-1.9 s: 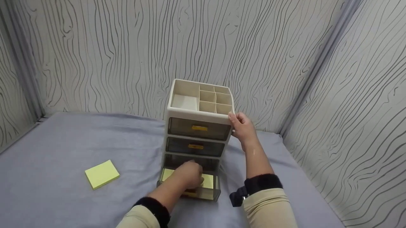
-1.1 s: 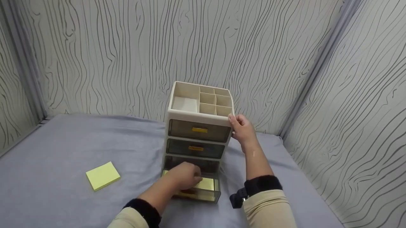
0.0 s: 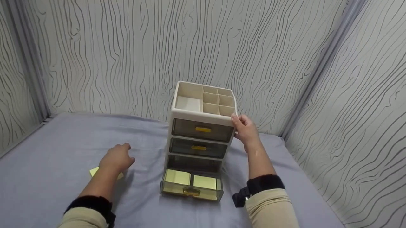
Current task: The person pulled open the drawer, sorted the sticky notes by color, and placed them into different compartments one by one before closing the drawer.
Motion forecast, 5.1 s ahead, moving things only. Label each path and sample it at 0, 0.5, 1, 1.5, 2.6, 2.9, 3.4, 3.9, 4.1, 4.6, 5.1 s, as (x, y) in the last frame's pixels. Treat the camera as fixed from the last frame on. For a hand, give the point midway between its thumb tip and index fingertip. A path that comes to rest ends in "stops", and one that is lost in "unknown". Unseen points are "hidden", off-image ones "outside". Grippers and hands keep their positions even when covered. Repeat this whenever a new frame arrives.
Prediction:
yellow sticky note pad: (106, 174) (106, 174) (108, 175) (111, 176) (118, 176) (134, 174) (166, 168) (196, 162) (202, 169) (206, 178) (209, 180)
left hand: (137, 160) (126, 170) (125, 174) (125, 175) (125, 173) (139, 171) (166, 165) (195, 161) (202, 166) (210, 175) (212, 179)

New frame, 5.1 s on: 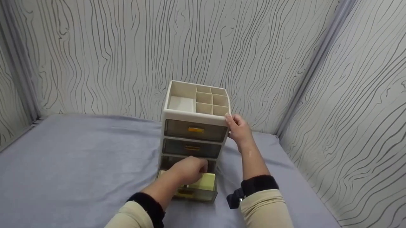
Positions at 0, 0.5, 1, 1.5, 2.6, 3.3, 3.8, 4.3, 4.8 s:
yellow sticky note pad: (202, 181) (202, 181) (201, 182) (201, 183) (201, 183) (201, 183) (202, 179) (203, 173) (203, 167)
translucent drawer with yellow handle: (187, 187) (187, 187) (187, 187) (187, 187) (187, 187) (186, 187) (188, 184) (189, 179) (188, 172)
left hand: (206, 179) (204, 181) (204, 180) (203, 182) (198, 193) (196, 197) (197, 193) (200, 188) (198, 180)

